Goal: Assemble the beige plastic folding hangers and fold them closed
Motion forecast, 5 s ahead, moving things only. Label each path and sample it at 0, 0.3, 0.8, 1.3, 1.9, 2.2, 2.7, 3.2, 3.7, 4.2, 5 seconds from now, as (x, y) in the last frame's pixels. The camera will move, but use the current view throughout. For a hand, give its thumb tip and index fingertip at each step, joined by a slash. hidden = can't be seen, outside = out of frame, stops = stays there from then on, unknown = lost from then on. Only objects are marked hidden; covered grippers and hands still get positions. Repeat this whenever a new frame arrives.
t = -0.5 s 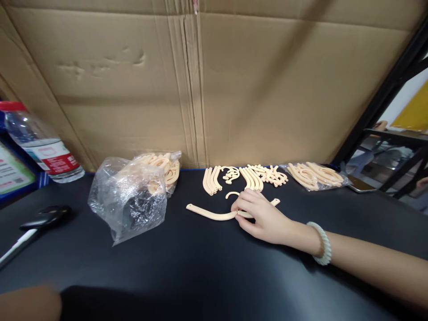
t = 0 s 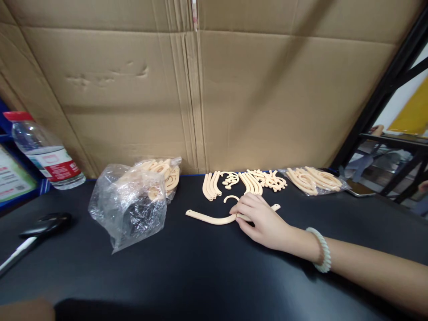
beige curved hanger arm: (205, 186) (205, 186) (205, 186) (205, 186) (195, 191) (196, 189) (201, 190) (193, 194) (193, 191) (201, 212) (203, 218)
beige hanger hook: hidden hidden hidden hidden hidden hidden hidden (232, 182) (227, 180) (233, 201) (243, 199)
right hand: (239, 218)/(233, 219) (239, 217)/(232, 217) (240, 217)/(233, 218) (239, 217)/(232, 217) (238, 218)/(232, 218) (238, 217)/(231, 218) (238, 215)/(234, 215) (238, 190)/(234, 191) (232, 178)/(230, 181) (243, 202)/(231, 196) (238, 207)/(244, 209)

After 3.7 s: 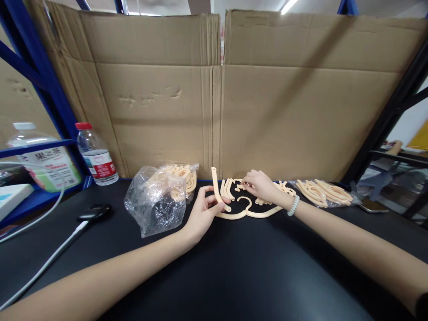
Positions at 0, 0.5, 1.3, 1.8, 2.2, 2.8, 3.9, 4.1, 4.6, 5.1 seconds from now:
beige curved hanger arm: (217, 191) (224, 208) (226, 213) (226, 214) (228, 218) (230, 224) (228, 209) (226, 209) (225, 208) (222, 206)
beige hanger hook: (241, 185) (249, 202) (258, 201) (257, 208) (257, 208) (255, 206) (253, 204) (252, 204) (251, 202) (265, 214)
left hand: (228, 202)/(218, 194) (239, 216)/(231, 211) (242, 221)/(234, 217) (242, 221)/(235, 218) (242, 224)/(237, 223) (242, 226)/(238, 228) (250, 224)/(234, 214) (250, 222)/(232, 215) (248, 218)/(231, 213) (245, 216)/(228, 212)
right hand: (246, 184)/(244, 187) (258, 203)/(247, 198) (254, 208)/(258, 210) (251, 218)/(252, 215) (251, 218)/(251, 221) (251, 220)/(252, 221) (249, 218)/(249, 222) (253, 208)/(251, 211) (258, 201)/(253, 203) (272, 190)/(267, 186)

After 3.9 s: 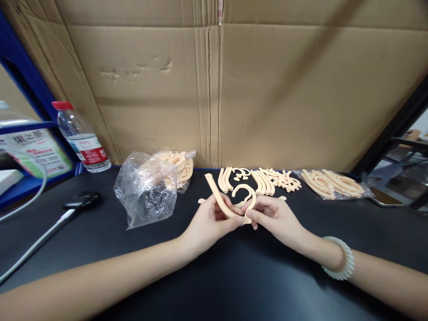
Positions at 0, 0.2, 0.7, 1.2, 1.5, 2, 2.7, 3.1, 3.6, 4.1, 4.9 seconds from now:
beige curved hanger arm: (221, 202) (219, 202) (217, 201) (214, 200) (210, 198) (216, 203) (210, 208) (211, 210) (212, 209) (211, 206) (221, 226)
beige hanger hook: (251, 197) (251, 197) (250, 195) (265, 209) (259, 198) (252, 196) (234, 205) (233, 209) (234, 209) (236, 196) (236, 203)
beige curved hanger arm: (257, 180) (257, 180) (257, 178) (262, 178) (258, 178) (253, 178) (261, 191) (268, 196) (268, 197) (262, 201) (264, 214)
left hand: (247, 220)/(229, 207) (246, 217)/(227, 208) (244, 213)/(226, 206) (242, 210)/(223, 205) (236, 204)/(219, 202) (246, 218)/(232, 210) (243, 218)/(242, 215) (246, 221)/(242, 219) (246, 225)/(243, 221) (245, 216)/(238, 214) (230, 221)/(238, 220)
right hand: (246, 213)/(246, 217) (251, 201)/(250, 204) (258, 192)/(252, 194) (274, 181)/(269, 176) (265, 193)/(259, 183) (261, 195)/(254, 195) (249, 212)/(248, 206) (249, 213)/(245, 209) (249, 215)/(244, 212) (246, 219)/(242, 212) (265, 204)/(262, 203)

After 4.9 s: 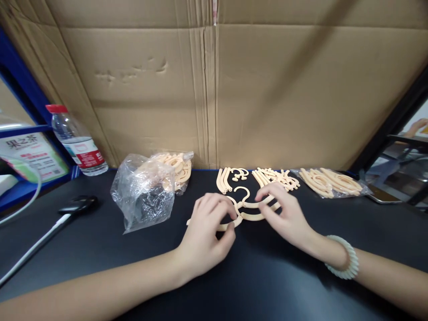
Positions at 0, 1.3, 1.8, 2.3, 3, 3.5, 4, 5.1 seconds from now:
beige curved hanger arm: (218, 227) (219, 204) (219, 203) (218, 205) stops
beige hanger hook: (234, 204) (242, 189) stops
beige curved hanger arm: (261, 215) (261, 208) (261, 206) (262, 205) (272, 207) stops
left hand: (228, 223)/(235, 221) (237, 235)/(242, 209) (237, 236)/(241, 207) (237, 236)/(246, 216) (237, 236)/(248, 232) (235, 234)/(245, 229) (234, 235)/(245, 230) (236, 234)/(249, 229)
right hand: (263, 205)/(260, 203) (259, 211)/(252, 208) (260, 207)/(252, 204) (257, 209)/(249, 207) (251, 227)/(245, 232) (248, 224)/(242, 229) (248, 222)/(245, 229) (249, 220)/(247, 228)

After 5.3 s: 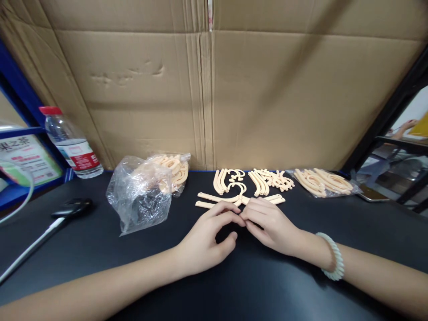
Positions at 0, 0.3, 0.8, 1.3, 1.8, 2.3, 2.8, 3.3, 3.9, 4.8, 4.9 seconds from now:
beige curved hanger arm: (215, 183) (215, 183) (215, 183) (206, 181) (196, 178) (241, 190) (235, 193) (217, 209) (217, 223) (219, 225) (219, 226)
beige hanger hook: hidden hidden (235, 175) (232, 175) (264, 173) (266, 196) (258, 204) (257, 207) (255, 200) stops
empty clear plastic bag: (139, 194) (139, 194) (139, 194) (125, 190) (118, 188) (124, 188) stops
left hand: (233, 234)/(246, 229) (232, 232)/(246, 226) (219, 193)/(224, 187) (202, 191)/(213, 188) (195, 190)/(203, 193) (229, 201)/(234, 207) (234, 214)/(231, 202) (237, 219)/(231, 214) (238, 225)/(235, 227) (240, 228)/(238, 234) (241, 229)/(239, 235)
right hand: (246, 219)/(244, 228) (244, 218)/(239, 223) (241, 178)/(236, 180) (232, 174)/(234, 176) (264, 174)/(258, 173) (268, 195)/(257, 195) (252, 208)/(250, 205) (249, 216)/(249, 210) (248, 216)/(248, 218) stops

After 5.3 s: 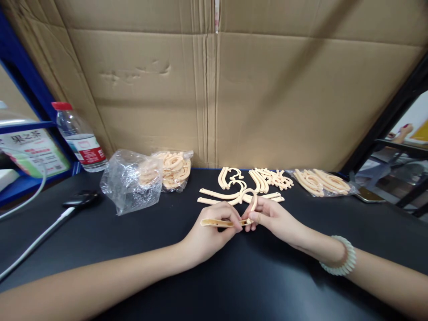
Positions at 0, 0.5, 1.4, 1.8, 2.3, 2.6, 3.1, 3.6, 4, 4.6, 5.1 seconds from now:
beige curved hanger arm: (223, 224) (225, 226) (215, 199) (213, 200) (212, 201) (214, 203) (214, 204) stops
beige hanger hook: (254, 199) (254, 202) (252, 193) (247, 192) (240, 195) (244, 200) (243, 205) (237, 207) (238, 207) (238, 211) (245, 201)
beige curved hanger arm: (255, 180) (255, 180) (255, 180) (254, 176) (264, 181) (248, 182) (260, 184) (264, 195) (263, 197) (264, 197) (268, 209)
left hand: (239, 225)/(241, 233) (241, 227)/(242, 234) (242, 214)/(234, 208) (239, 214)/(237, 208) (242, 214)/(235, 212) (244, 216)/(237, 215) (245, 219)/(239, 218) (246, 224)/(242, 221) (245, 227)/(243, 224) (247, 229)/(243, 226) (245, 223)/(238, 222)
right hand: (244, 213)/(249, 216) (243, 216)/(249, 218) (258, 188)/(256, 187) (257, 188)/(253, 192) (270, 177)/(266, 175) (260, 190)/(254, 189) (250, 205)/(247, 201) (246, 215)/(246, 216) (246, 219)/(247, 218) (244, 226)/(245, 221) (243, 227)/(244, 222)

